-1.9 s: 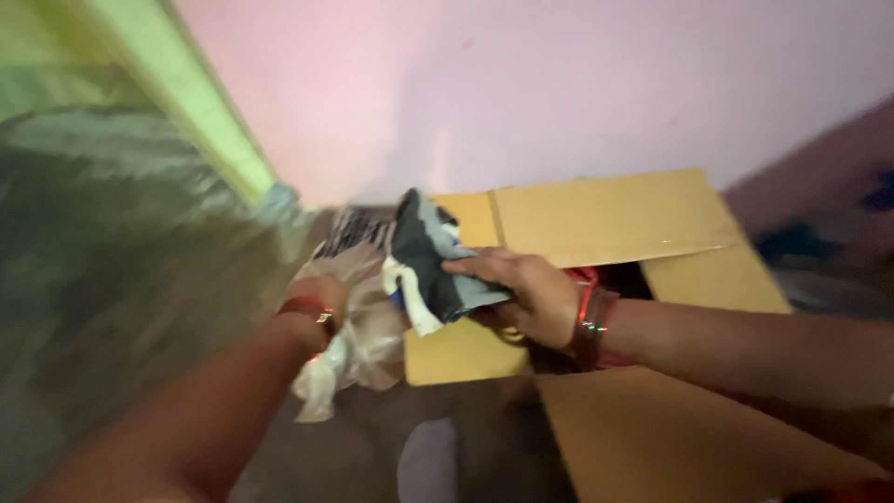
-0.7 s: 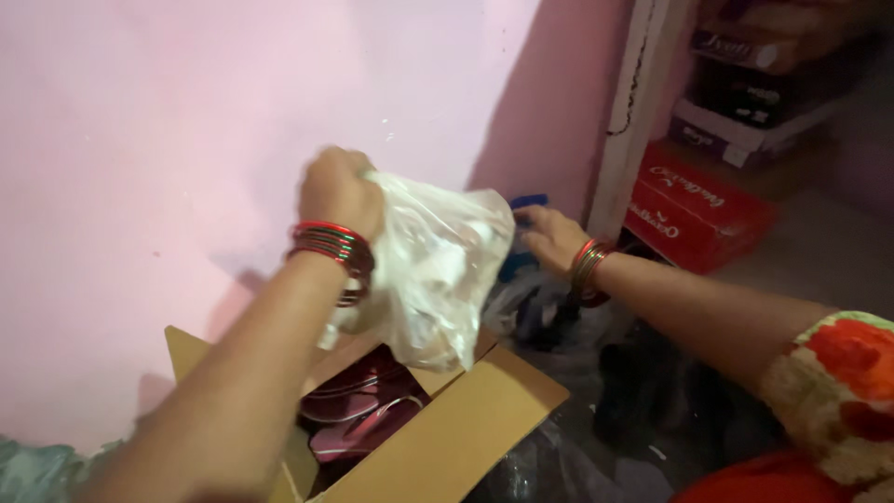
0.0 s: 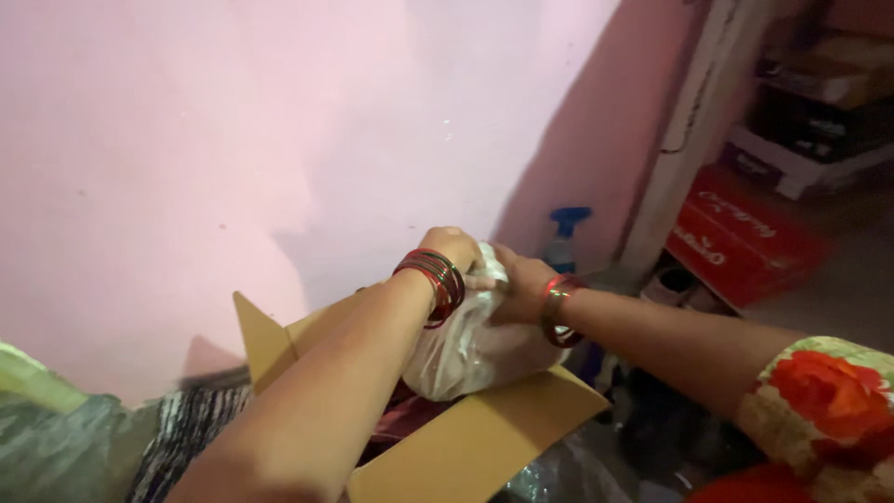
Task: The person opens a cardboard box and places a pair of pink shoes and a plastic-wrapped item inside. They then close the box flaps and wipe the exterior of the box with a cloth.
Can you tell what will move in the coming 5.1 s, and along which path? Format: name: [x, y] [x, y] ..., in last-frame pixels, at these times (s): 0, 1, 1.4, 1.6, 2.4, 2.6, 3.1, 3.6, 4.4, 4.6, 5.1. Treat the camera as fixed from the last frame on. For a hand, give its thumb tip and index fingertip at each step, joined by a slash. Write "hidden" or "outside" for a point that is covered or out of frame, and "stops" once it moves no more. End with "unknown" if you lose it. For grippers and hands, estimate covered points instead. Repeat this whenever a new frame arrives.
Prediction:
cardboard box: [419, 419] [410, 394] [409, 411] [415, 426] [404, 412] [410, 401] [422, 394] [411, 386] [413, 387] [414, 376] [412, 384]
knotted white plastic bag with contents: [475, 335] [448, 279] [384, 357] [331, 379] [328, 352] [340, 351] [396, 377] [385, 354] [356, 352] stops
left hand: [484, 259]/[483, 259] [339, 314]/[332, 259] [369, 359]/[353, 280] [384, 355]/[380, 323] [291, 343]/[289, 332] [301, 338]/[296, 333] [409, 385]/[398, 338] [390, 327]/[383, 299] [357, 362]/[368, 294] [337, 328]/[335, 258] [274, 296]/[297, 275]
right hand: [489, 320]/[492, 245] [518, 224]/[506, 201] [435, 286]/[427, 274] [383, 323]/[377, 312] [444, 384]/[445, 362] [482, 323]/[473, 307] [561, 300]/[539, 279] [528, 322]/[516, 294] [476, 291]/[455, 253] [513, 274]/[514, 214] [471, 375]/[452, 297]

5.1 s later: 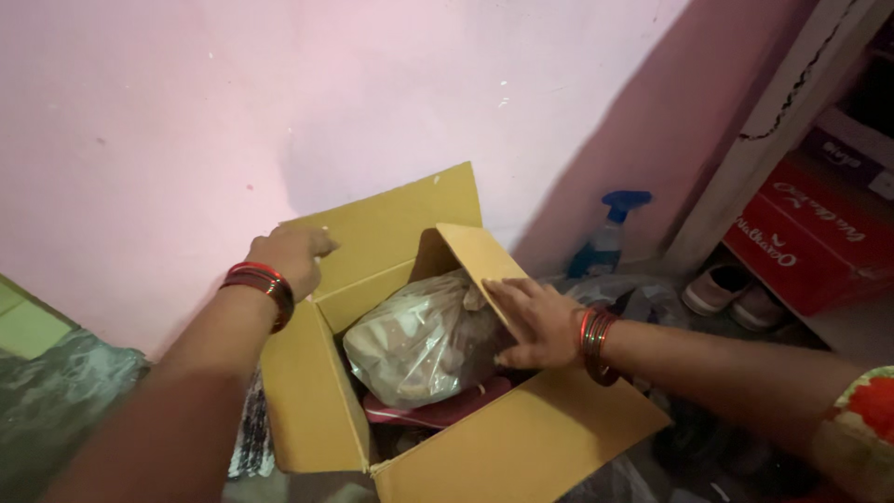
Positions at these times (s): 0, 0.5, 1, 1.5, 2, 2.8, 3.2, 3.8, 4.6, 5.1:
cardboard box: [447, 363] [437, 361] [446, 361] [460, 349] [440, 351] [447, 365] stops
blue, grey and black striped cloth: hidden hidden hidden [626, 362] [626, 362] [633, 336] [566, 228] [470, 228] [275, 298] [283, 236]
left hand: [310, 262]/[334, 242] [334, 255]/[318, 230] [356, 254]/[306, 211] [363, 297]/[358, 295] [481, 329]/[488, 282] [509, 334]/[519, 291] [498, 211]/[482, 220] [440, 170]/[453, 181] [217, 291]/[163, 307] [292, 197]/[330, 199]
right hand: [508, 360]/[492, 277] [588, 477]/[503, 382] [582, 445]/[514, 383] [522, 302]/[509, 267] [590, 313]/[583, 273] [648, 307]/[650, 295] [589, 170]/[588, 163] [539, 274]/[508, 211] [295, 202]/[280, 230] [324, 302]/[292, 193]

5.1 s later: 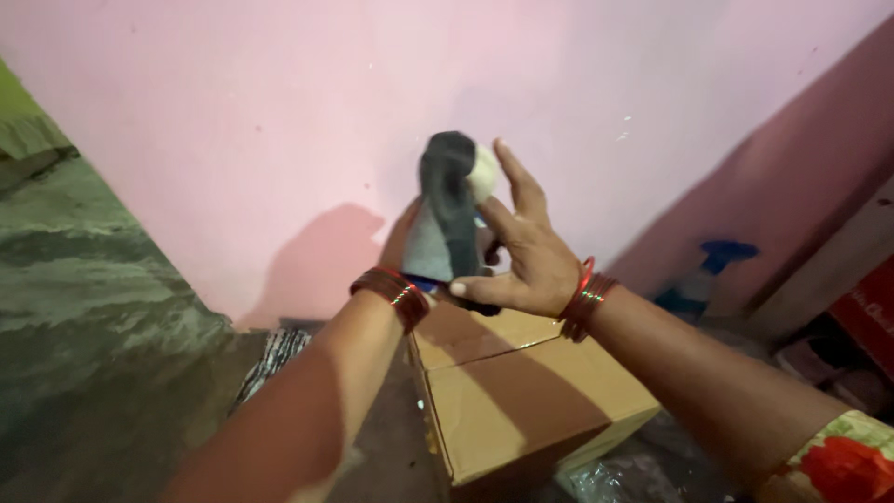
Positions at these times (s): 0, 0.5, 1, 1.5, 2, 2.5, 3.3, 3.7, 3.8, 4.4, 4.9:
cardboard box: [524, 384] [524, 384] [524, 384] [524, 384] [524, 384] [524, 384] [524, 384] [524, 384] [524, 384] [572, 356] [550, 356]
blue, grey and black striped cloth: [453, 217] [616, 176] [802, 293] outside [812, 319] [868, 285] [821, 252] [746, 220] [690, 244] [498, 304] [694, 271]
left hand: [443, 188]/[469, 196] [468, 220]/[484, 254] [651, 298]/[623, 271] [784, 343]/[757, 282] [720, 286]/[703, 244] [774, 242]/[770, 235] [759, 205]/[772, 223] [664, 175]/[688, 189] [646, 191]/[659, 207] [431, 331]/[424, 325] [447, 309]/[449, 290]
right hand: [459, 284]/[461, 182] [678, 159]/[655, 139] [805, 276]/[805, 237] [862, 285]/[849, 253] [892, 281]/outside [891, 311]/[890, 286] [828, 302]/[886, 208] [730, 292]/[730, 207] [680, 295]/[664, 223] [449, 350]/[471, 299] [685, 285]/[697, 259]

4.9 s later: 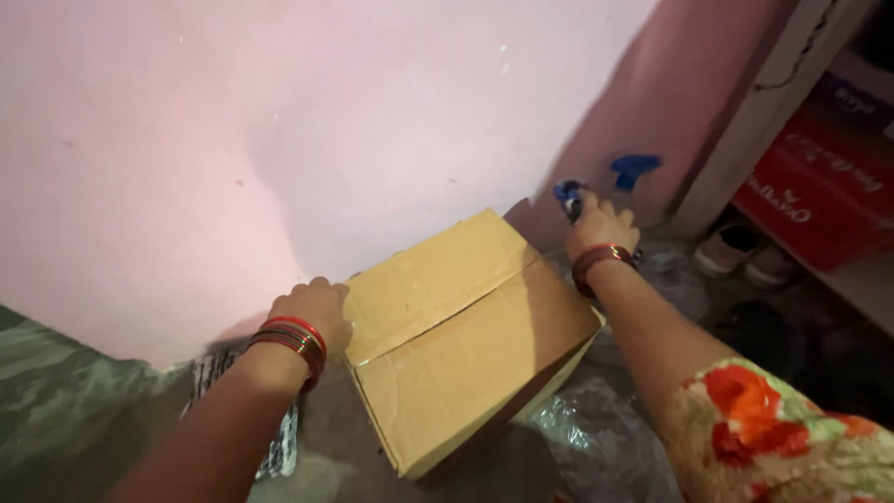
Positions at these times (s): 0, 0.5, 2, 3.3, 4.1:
cardboard box: [461, 335] [469, 331] [461, 319] [483, 320] [443, 331]
blue, grey and black striped cloth: [576, 207] [403, 277] [438, 336] [344, 346] [510, 219]
left hand: [338, 322]/[339, 299] [353, 329]/[348, 312] [360, 380]/[344, 351] [323, 275]/[315, 276] [467, 318]/[443, 246]
right hand: [575, 220]/[581, 188] [394, 327]/[378, 285] [448, 376]/[439, 341] [325, 380]/[314, 367] [512, 249]/[500, 220]

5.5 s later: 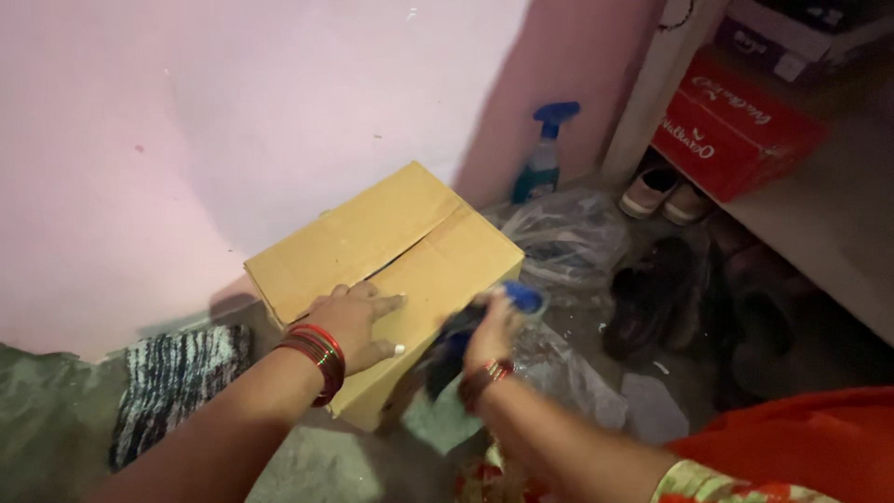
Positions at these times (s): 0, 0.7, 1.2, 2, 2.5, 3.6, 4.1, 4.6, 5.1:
cardboard box: [391, 279] [390, 275] [389, 283] [377, 262] [393, 272] [404, 266] [407, 257] [399, 265] [399, 273]
blue, grey and black striped cloth: [475, 328] [451, 341] [504, 295] [487, 281] [504, 266] [467, 243] [429, 319] [436, 381] [545, 331]
left hand: [398, 350]/[404, 296] [390, 361]/[410, 303] [385, 368]/[395, 308] [380, 323]/[339, 294] [496, 336]/[441, 284] [406, 285]/[393, 267] [358, 287]/[369, 264] [404, 331]/[396, 303] [408, 323]/[399, 303]
right hand: [498, 293]/[480, 299] [467, 305]/[483, 302] [504, 261]/[522, 260] [458, 267]/[490, 265] [474, 248]/[475, 247] [484, 262]/[472, 237] [429, 362]/[394, 333] [410, 428]/[391, 423] [543, 344]/[528, 332]

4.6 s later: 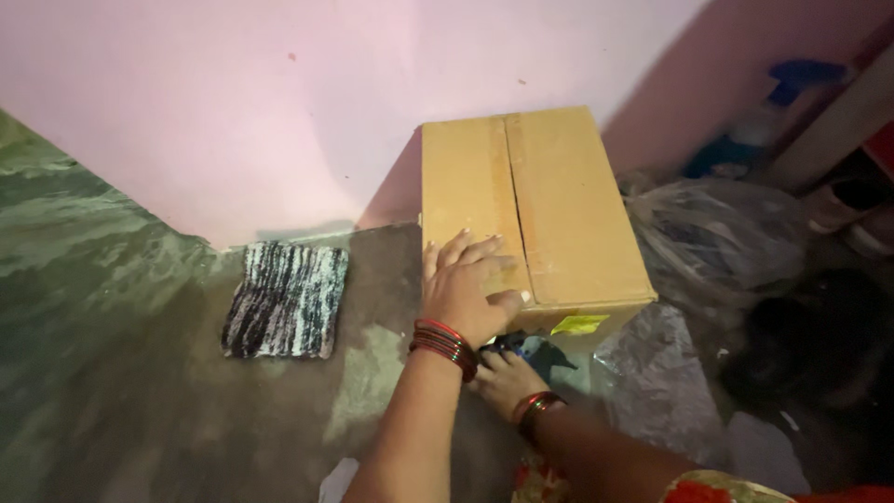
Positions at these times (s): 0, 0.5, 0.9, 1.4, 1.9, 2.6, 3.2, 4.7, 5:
cardboard box: [528, 224] [524, 233] [531, 239] [532, 238] [530, 234] [521, 227] [497, 236] [443, 256] [445, 252]
blue, grey and black striped cloth: [520, 352] [660, 336] [660, 298] [585, 356] [512, 350] [537, 365] [596, 320] [558, 319] [553, 242]
left hand: [518, 296]/[513, 264] [521, 288]/[514, 264] [523, 284]/[521, 274] [525, 296]/[525, 273] [522, 299]/[528, 275] [519, 294]/[521, 267] [524, 257]/[500, 239] [583, 297]/[527, 232] [576, 309]/[530, 237]
right hand: [483, 389]/[466, 378] [654, 350]/[638, 332] [655, 312]/[673, 288] [576, 340]/[597, 332] [449, 384]/[449, 363] [549, 343]/[552, 324] [597, 319]/[586, 311] [553, 295]/[542, 290] [558, 235]/[542, 236]

